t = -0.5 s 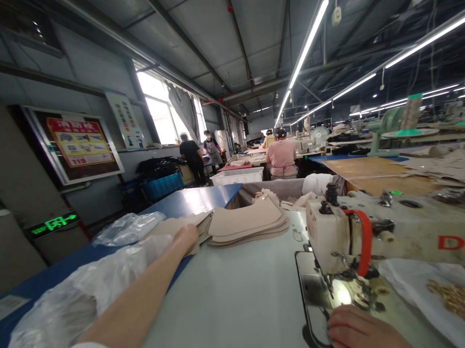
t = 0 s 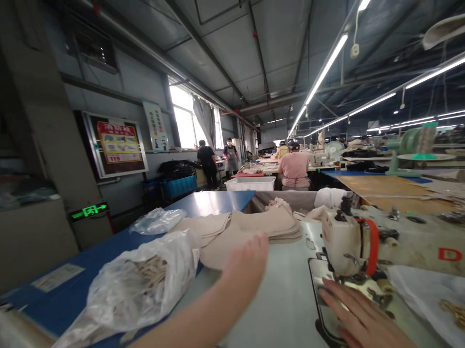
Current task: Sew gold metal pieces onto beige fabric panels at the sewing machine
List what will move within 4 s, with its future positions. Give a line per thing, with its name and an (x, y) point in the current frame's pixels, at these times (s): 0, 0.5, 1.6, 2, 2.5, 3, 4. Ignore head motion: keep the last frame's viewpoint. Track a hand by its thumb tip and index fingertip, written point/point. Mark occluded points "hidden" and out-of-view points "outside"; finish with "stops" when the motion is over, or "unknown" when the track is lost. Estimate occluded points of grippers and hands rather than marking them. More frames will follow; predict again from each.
beige fabric panel: (231, 246) (264, 345) (265, 328) stops
small beige fabric tab: hidden hidden (142, 254) (308, 325) (325, 285) (328, 292) (337, 307)
left hand: (251, 255)/(267, 236) (216, 310)/(224, 311) (141, 249)/(146, 253) (306, 325)/(296, 326) (330, 297)/(330, 302) unknown
right hand: (341, 322)/(319, 295) outside/(317, 341) outside/(312, 335) (321, 344)/(307, 334) (408, 307)/(396, 309) (421, 289)/(418, 282) (357, 317)/(349, 315)

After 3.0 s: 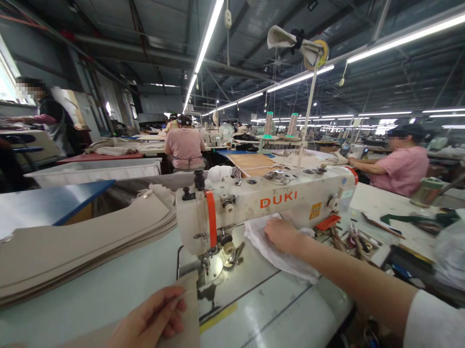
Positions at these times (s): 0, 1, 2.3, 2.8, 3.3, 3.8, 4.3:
small beige fabric tab: (184, 297) (191, 309) hidden hidden (186, 319) (185, 332) (189, 318)
small gold metal ring: hidden (201, 304) hidden hidden (194, 308) (190, 327) (196, 311)
right hand: (260, 237)/(260, 231) (208, 307)/(203, 308) unknown

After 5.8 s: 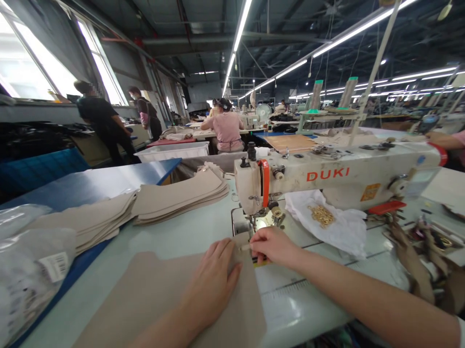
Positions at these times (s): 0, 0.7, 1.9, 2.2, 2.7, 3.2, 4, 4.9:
beige fabric panel: (178, 302) (178, 302) (180, 297) (180, 297) (180, 299) (180, 302) (198, 273) (196, 275)
small beige fabric tab: (245, 247) (246, 246) (248, 251) (248, 251) (248, 250) (248, 249) (254, 229) (255, 228)
left hand: (238, 262)/(240, 246) (244, 247)/(246, 257) (245, 248)/(248, 256) (247, 247)/(250, 255) (246, 246)/(249, 255) (243, 251)/(250, 253) (254, 229)/(258, 233) (254, 228)/(257, 233)
right hand: (255, 250)/(254, 252) (250, 249)/(250, 251) (253, 278)/(253, 278) (253, 277)/(252, 277) (253, 272)/(253, 271) (252, 269)/(252, 267) (261, 244)/(259, 244) (261, 243)/(258, 243)

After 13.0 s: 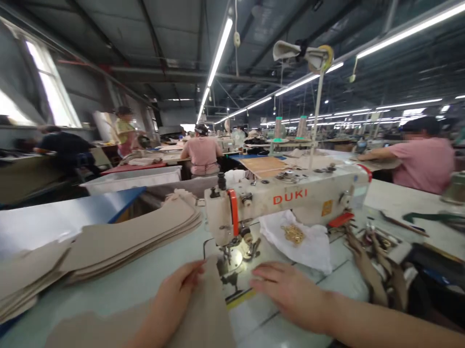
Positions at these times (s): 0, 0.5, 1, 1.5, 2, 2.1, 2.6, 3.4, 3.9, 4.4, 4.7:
small beige fabric tab: (202, 266) (201, 266) (200, 265) (208, 278) (217, 286) (217, 285) (218, 283) (219, 288) (219, 289) (210, 290) (210, 297)
small gold metal ring: hidden hidden hidden (266, 253) (223, 282) (224, 280) (221, 281) (225, 283) (221, 287) (214, 287) (214, 293)
left hand: (193, 274)/(205, 265) (197, 274)/(200, 260) (198, 275)/(203, 263) (206, 283)/(212, 283) (212, 292)/(213, 296) (212, 292)/(214, 294) (210, 291)/(215, 300) (213, 301)/(222, 289) (215, 297)/(216, 286) (215, 285)/(213, 285) (218, 296)/(211, 294)
right hand: (271, 295)/(249, 287) (273, 222)/(272, 215) (275, 223)/(275, 217) (266, 255)/(263, 257) (221, 283)/(224, 280) (223, 283)/(224, 277) (221, 284)/(221, 281) (229, 283)/(226, 285) (222, 290)/(221, 291) (213, 283)/(217, 285) (213, 291)/(218, 292)

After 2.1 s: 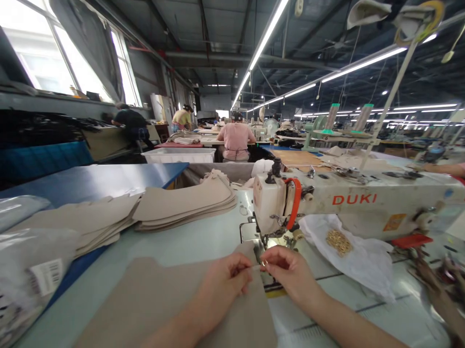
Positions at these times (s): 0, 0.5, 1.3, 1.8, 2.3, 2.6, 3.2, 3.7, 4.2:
small beige fabric tab: (256, 268) (257, 266) (258, 272) (258, 273) (250, 271) (250, 277) (250, 285) (255, 274) (255, 271)
small gold metal ring: (264, 265) (261, 265) (263, 268) (260, 271) (254, 269) (254, 275) (253, 282) (259, 272) (258, 270)
left hand: (251, 273)/(252, 275) (250, 271)/(253, 281) (252, 282)/(260, 273) (255, 279)/(255, 268) (257, 268)/(250, 266) (259, 279)/(249, 274) (244, 289)/(246, 283) (249, 280)/(247, 280) (255, 274)/(252, 275)
right hand: (263, 268)/(263, 262) (261, 268)/(260, 265) (268, 270)/(265, 270) (262, 275)/(260, 275) (255, 265)/(256, 268) (256, 273)/(257, 275) (256, 289)/(259, 285) (260, 278)/(264, 278) (261, 277)/(263, 275)

